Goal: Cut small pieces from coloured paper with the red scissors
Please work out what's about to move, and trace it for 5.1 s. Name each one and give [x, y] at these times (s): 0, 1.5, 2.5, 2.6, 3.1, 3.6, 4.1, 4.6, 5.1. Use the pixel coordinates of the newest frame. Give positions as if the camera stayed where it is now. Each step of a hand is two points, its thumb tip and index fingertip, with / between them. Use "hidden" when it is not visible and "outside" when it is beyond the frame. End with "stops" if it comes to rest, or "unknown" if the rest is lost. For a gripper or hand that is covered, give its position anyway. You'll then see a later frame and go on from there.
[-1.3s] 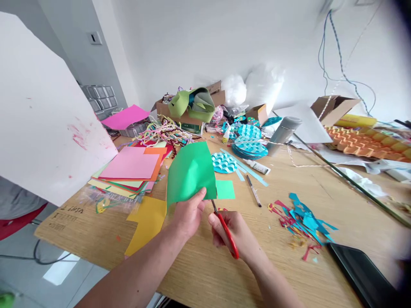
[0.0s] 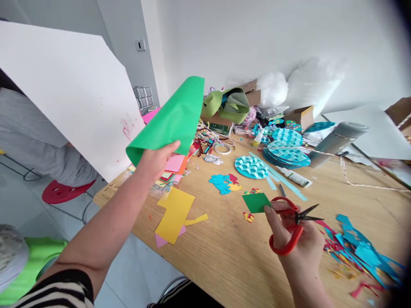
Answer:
red scissors: [292, 223] [289, 229] [317, 236] [313, 247] [297, 250] stops
large green paper sheet: [172, 124] [164, 166] stops
small green paper piece: [256, 203] [251, 204] [271, 202] [270, 201] [273, 205] stops
left hand: [186, 144]/[181, 128] [257, 201]/[251, 200] [280, 206]/[275, 206] [280, 206]/[276, 205] [282, 210]/[279, 210] [283, 211]/[280, 211] [283, 211]/[279, 211] [283, 213]/[280, 214] [283, 214]/[281, 215]
right hand: [265, 209]/[271, 211] [274, 218]/[274, 206] [304, 218]/[289, 241] [298, 221]/[286, 249] [277, 227]/[275, 256] stops

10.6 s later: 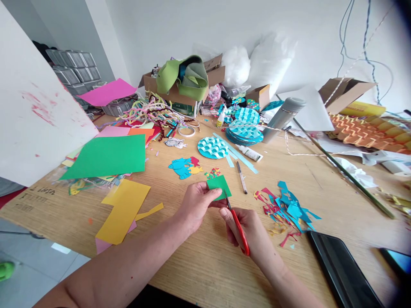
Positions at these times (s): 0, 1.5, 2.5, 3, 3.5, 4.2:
small green paper piece: [219, 187] [220, 190] [220, 192] stops
left hand: [226, 190]/[226, 191] [227, 193]/[226, 196] [227, 192]/[226, 196] [226, 193]/[225, 198] [226, 195]/[225, 199] [226, 196]/[223, 201]

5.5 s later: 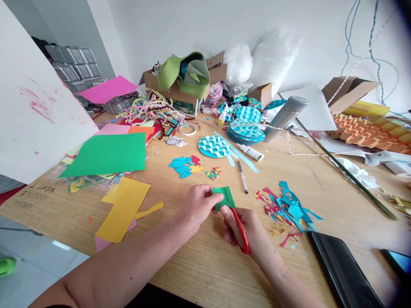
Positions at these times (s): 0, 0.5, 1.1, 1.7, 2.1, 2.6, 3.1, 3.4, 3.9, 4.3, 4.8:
small green paper piece: [223, 198] [223, 199] [221, 199] [214, 185] [215, 189] [216, 190] [216, 190] [216, 190] [220, 187] stops
left hand: [226, 196]/[221, 202] [226, 196]/[221, 202] [227, 196]/[222, 202] [218, 181]/[215, 185] [220, 185]/[216, 189] [221, 185]/[217, 190] [221, 185]/[217, 190] [221, 185]/[218, 189] [222, 190]/[219, 194] stops

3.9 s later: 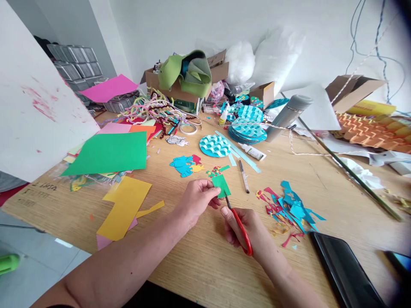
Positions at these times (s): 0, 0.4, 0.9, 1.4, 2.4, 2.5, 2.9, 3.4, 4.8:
small green paper piece: [222, 187] [222, 188] [222, 189] [222, 189] [224, 193] [224, 193] [225, 195] [225, 196] [220, 190]
left hand: [223, 190]/[220, 194] [223, 191]/[220, 195] [223, 192]/[220, 196] [225, 191]/[220, 196] [226, 196]/[221, 202] [226, 194]/[221, 200] [224, 195]/[219, 200] [224, 196]/[220, 201] [219, 189]/[218, 193]
right hand: [216, 208]/[228, 234] [216, 209]/[229, 235] [216, 208]/[227, 235] [216, 208]/[228, 235] [216, 208]/[228, 230] [217, 207]/[228, 230] [217, 206]/[226, 230] [218, 206]/[226, 231] [238, 190]/[229, 223]

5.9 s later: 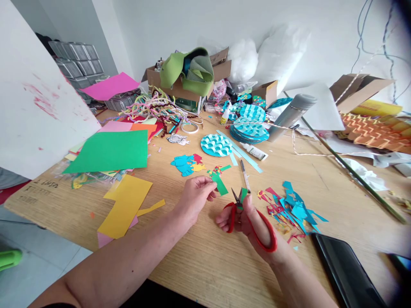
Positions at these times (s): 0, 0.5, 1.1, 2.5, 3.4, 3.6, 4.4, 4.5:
small green paper piece: [220, 184] [219, 211] hidden [217, 224] stops
narrow green paper strip: [243, 196] [242, 199] [239, 202] [225, 193] [224, 201] stops
left hand: [218, 183]/[215, 185] [218, 205]/[213, 212] [226, 207]/[238, 204] [233, 193]/[227, 191] [232, 195]/[225, 198] stops
right hand: [245, 195]/[223, 223] [233, 206]/[245, 205] [239, 206]/[245, 205] [228, 209]/[228, 226] [221, 212]/[228, 229] stops

